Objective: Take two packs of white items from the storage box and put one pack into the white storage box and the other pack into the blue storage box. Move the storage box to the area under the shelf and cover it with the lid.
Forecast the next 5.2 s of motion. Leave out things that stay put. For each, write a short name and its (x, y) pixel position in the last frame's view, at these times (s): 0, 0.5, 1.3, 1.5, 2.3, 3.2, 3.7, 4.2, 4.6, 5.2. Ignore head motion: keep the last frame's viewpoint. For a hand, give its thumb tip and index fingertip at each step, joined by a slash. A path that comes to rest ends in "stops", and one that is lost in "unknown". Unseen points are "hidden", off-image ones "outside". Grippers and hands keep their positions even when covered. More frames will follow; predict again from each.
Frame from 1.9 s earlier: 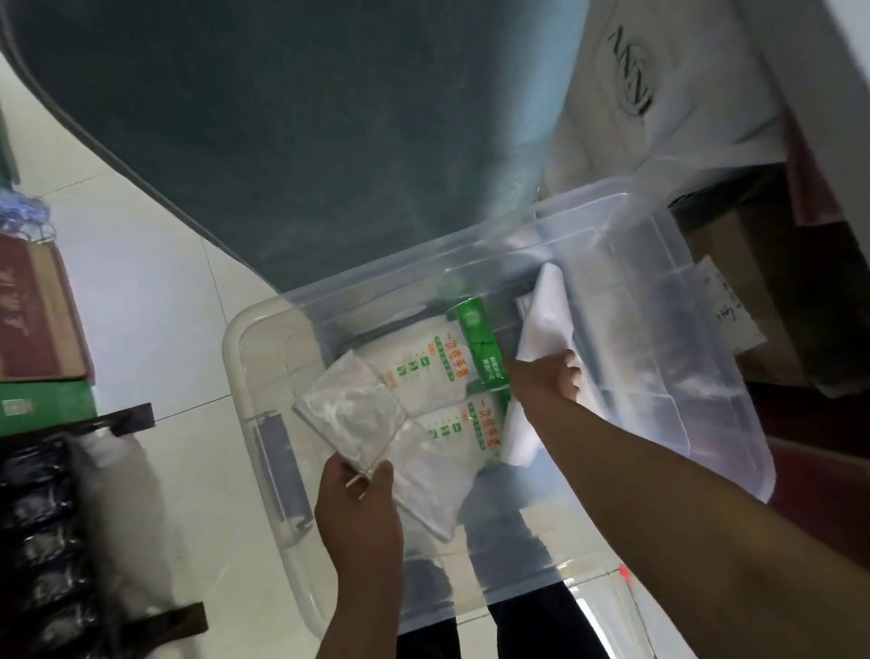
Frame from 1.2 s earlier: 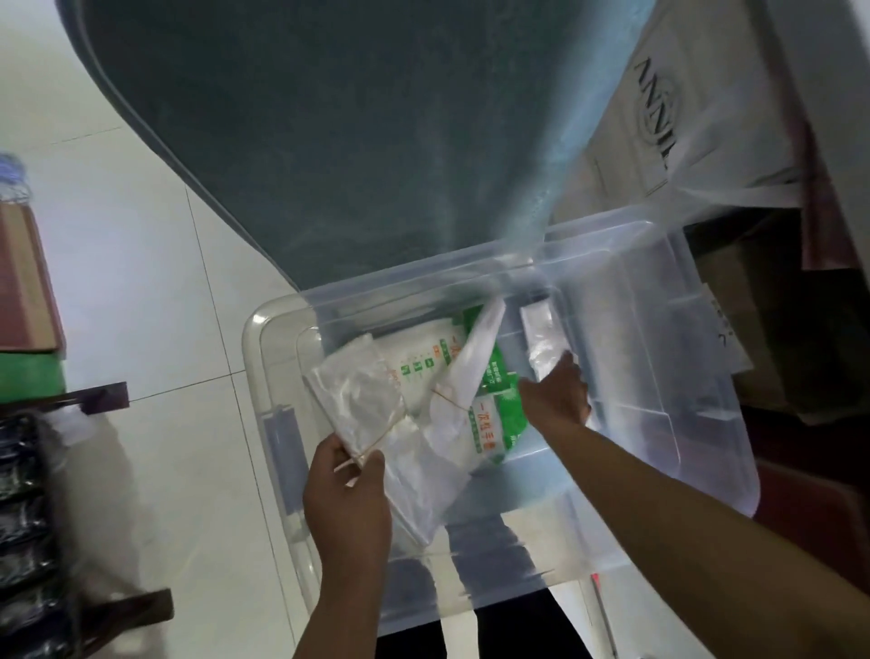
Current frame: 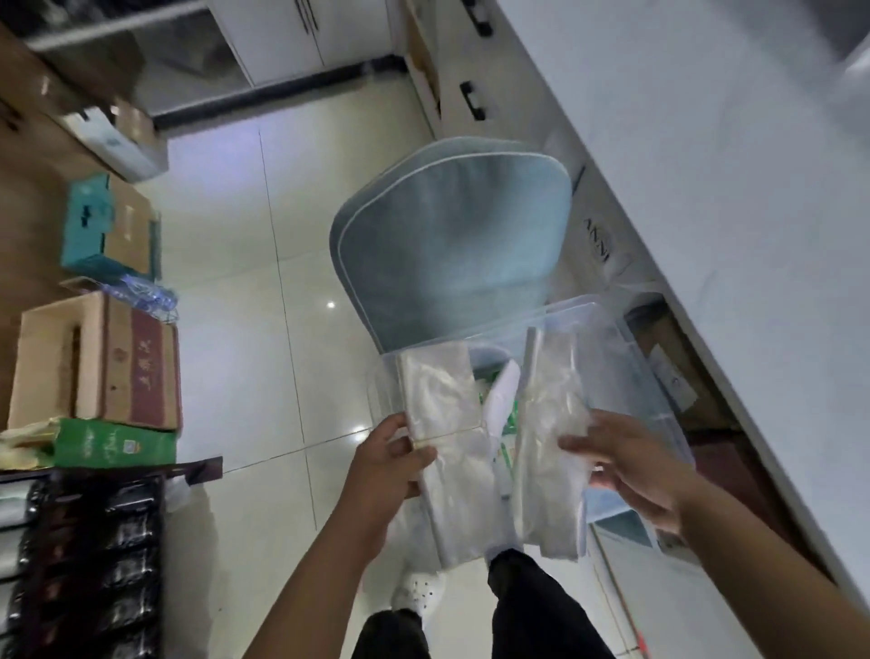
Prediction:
banded pack of clear bags: (453, 448) outside hidden hidden hidden hidden hidden hidden hidden hidden
folded pack of clear bags: (552, 446) outside hidden hidden hidden hidden hidden hidden hidden hidden
left hand: (434, 453)/(431, 424) outside unknown
right hand: (556, 445)/(546, 427) outside unknown

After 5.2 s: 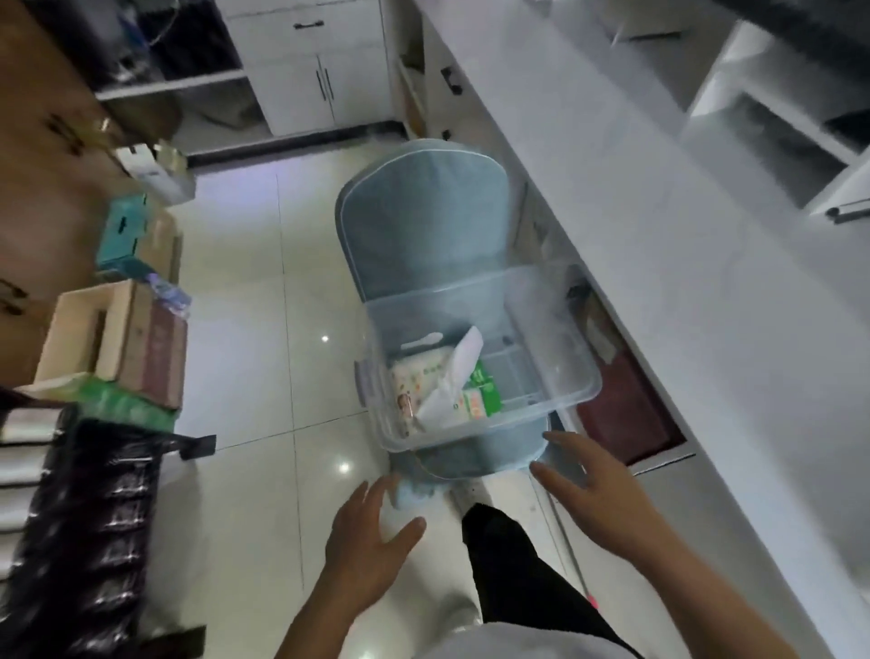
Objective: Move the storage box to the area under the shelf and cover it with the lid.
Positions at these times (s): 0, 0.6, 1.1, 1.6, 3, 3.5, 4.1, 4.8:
banded pack of white bags: (450, 380) (450, 380) (456, 369) (464, 351) (606, 399) outside outside outside
left hand: (419, 511)/(385, 468) (435, 396)/(415, 374) (454, 393)/(437, 380) (455, 364)/(459, 356) (523, 424)/(565, 403) outside outside outside
right hand: (528, 465)/(536, 433) (501, 371)/(509, 371) (516, 396)/(520, 399) (503, 374)/(505, 374) (620, 438)/(698, 401) outside outside outside

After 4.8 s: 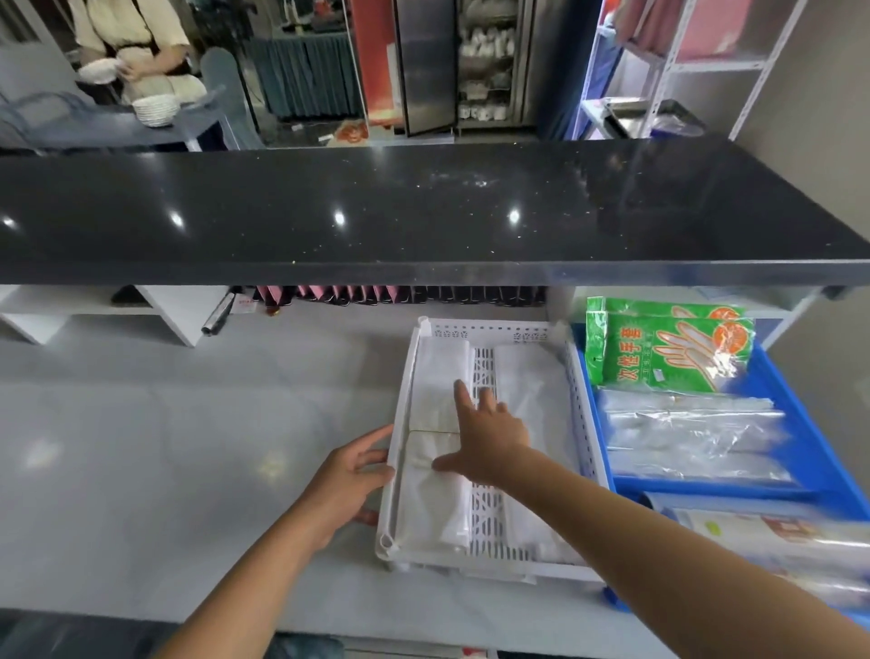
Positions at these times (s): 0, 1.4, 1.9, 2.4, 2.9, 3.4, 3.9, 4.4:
banded pack of white bags: (438, 438) (365, 516) hidden hidden hidden hidden hidden hidden
left hand: (396, 468)/(400, 421) outside outside outside outside outside outside outside
right hand: (434, 462)/(461, 385) outside outside outside outside outside outside outside

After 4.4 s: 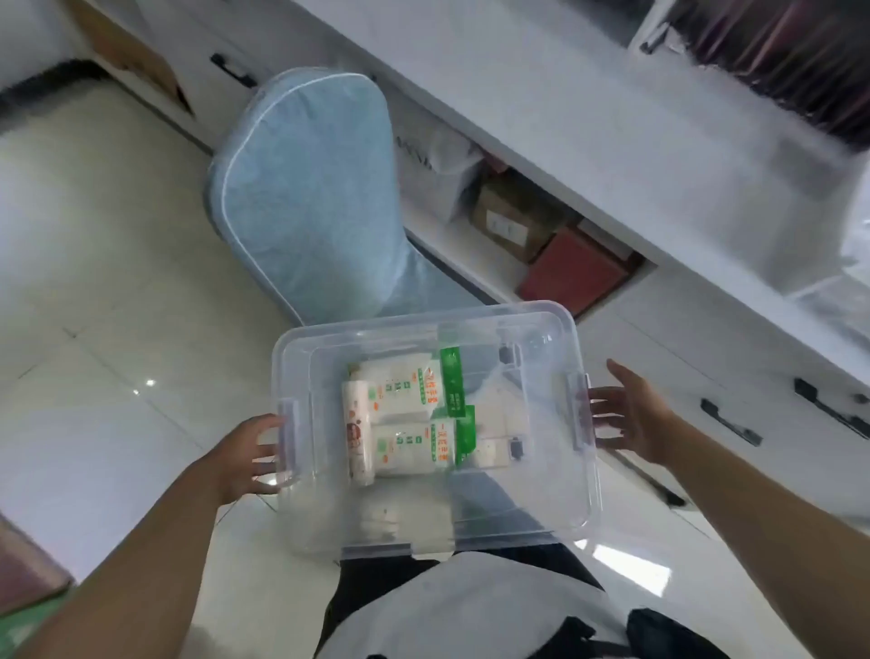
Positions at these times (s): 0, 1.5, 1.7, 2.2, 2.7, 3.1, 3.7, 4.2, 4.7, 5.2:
clear plastic storage box: (435, 428) outside outside outside outside outside outside outside outside outside
left hand: (287, 423)/(293, 429) outside outside outside outside outside outside outside outside outside
right hand: (606, 369)/(583, 406) outside outside outside outside outside outside outside outside outside

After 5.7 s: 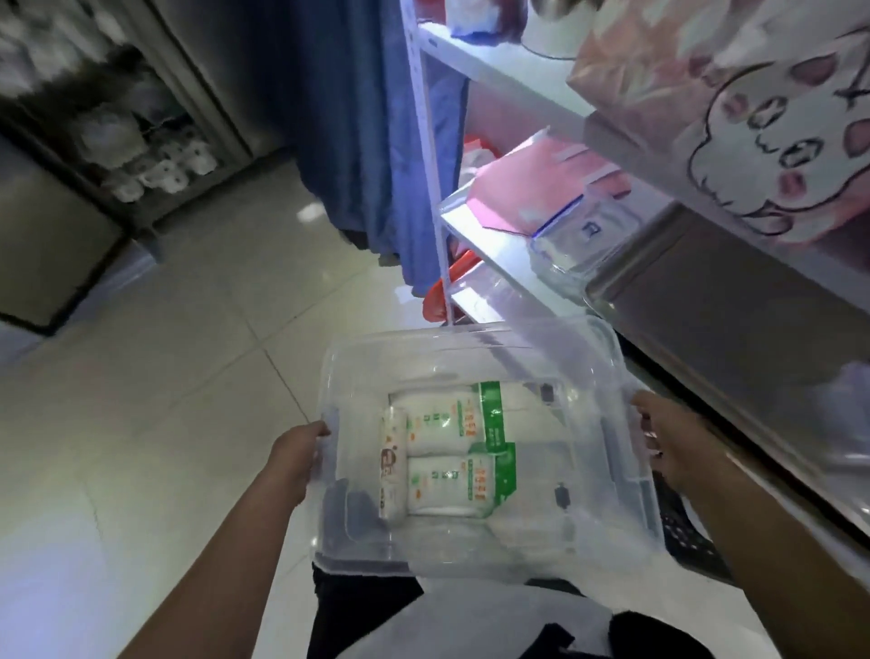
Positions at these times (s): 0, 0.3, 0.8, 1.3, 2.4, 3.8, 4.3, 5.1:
clear plastic storage box: (483, 448) (422, 362) (420, 384) (441, 402) (432, 414) stops
clear plastic box lid: hidden (532, 320) (532, 320) (532, 320) (522, 333) (441, 410) (450, 404) (454, 412)
left hand: (327, 432)/(329, 436) (343, 342)/(346, 346) (386, 340)/(388, 340) (420, 346)/(418, 345) (462, 328)/(473, 325) (460, 356)/(470, 331) (459, 372)/(467, 352) (457, 365)/(466, 348)
right hand: (625, 398)/(618, 407) (546, 407)/(542, 408) (486, 450)/(484, 448) (511, 451)/(503, 458) (509, 454)/(527, 445) (483, 416)/(510, 411) (473, 419)/(494, 408) (455, 404)/(482, 396)

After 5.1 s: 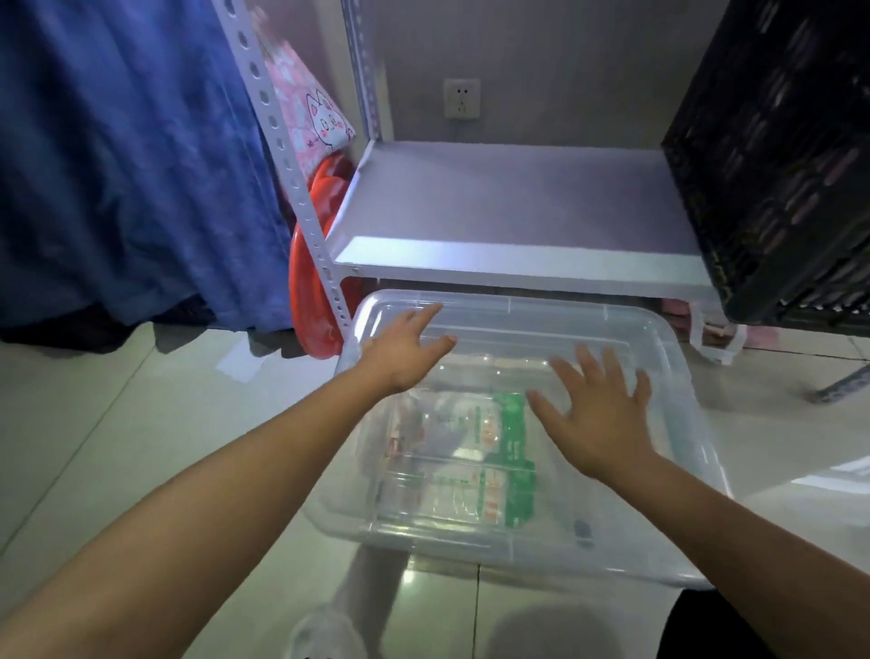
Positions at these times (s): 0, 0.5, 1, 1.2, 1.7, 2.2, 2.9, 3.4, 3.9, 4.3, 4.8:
clear plastic storage box: (514, 448) (514, 448) (514, 448) (514, 448) (514, 448) (514, 448) (514, 448) (524, 448) (556, 460) (660, 401) (699, 226)
clear plastic box lid: (514, 428) (515, 418) (520, 422) (524, 421) (514, 424) (496, 422) (498, 419) (517, 419) (543, 398) (613, 317) (641, 196)
left hand: (449, 334)/(436, 303) (354, 394)/(344, 390) (354, 394)/(339, 380) (351, 394)/(338, 379) (483, 410)/(472, 351) (499, 423)/(492, 372) (500, 420)/(493, 371) (359, 445)/(351, 372) (353, 479)/(360, 450) (277, 410)/(310, 383) (367, 314)/(365, 247)
right hand: (527, 389)/(541, 351) (381, 419)/(397, 366) (386, 421)/(401, 371) (387, 418)/(402, 370) (642, 394)/(675, 359) (685, 435)/(697, 437) (680, 430)/(693, 417) (697, 515)/(698, 492) (736, 480)/(742, 461) outside (867, 415)/outside

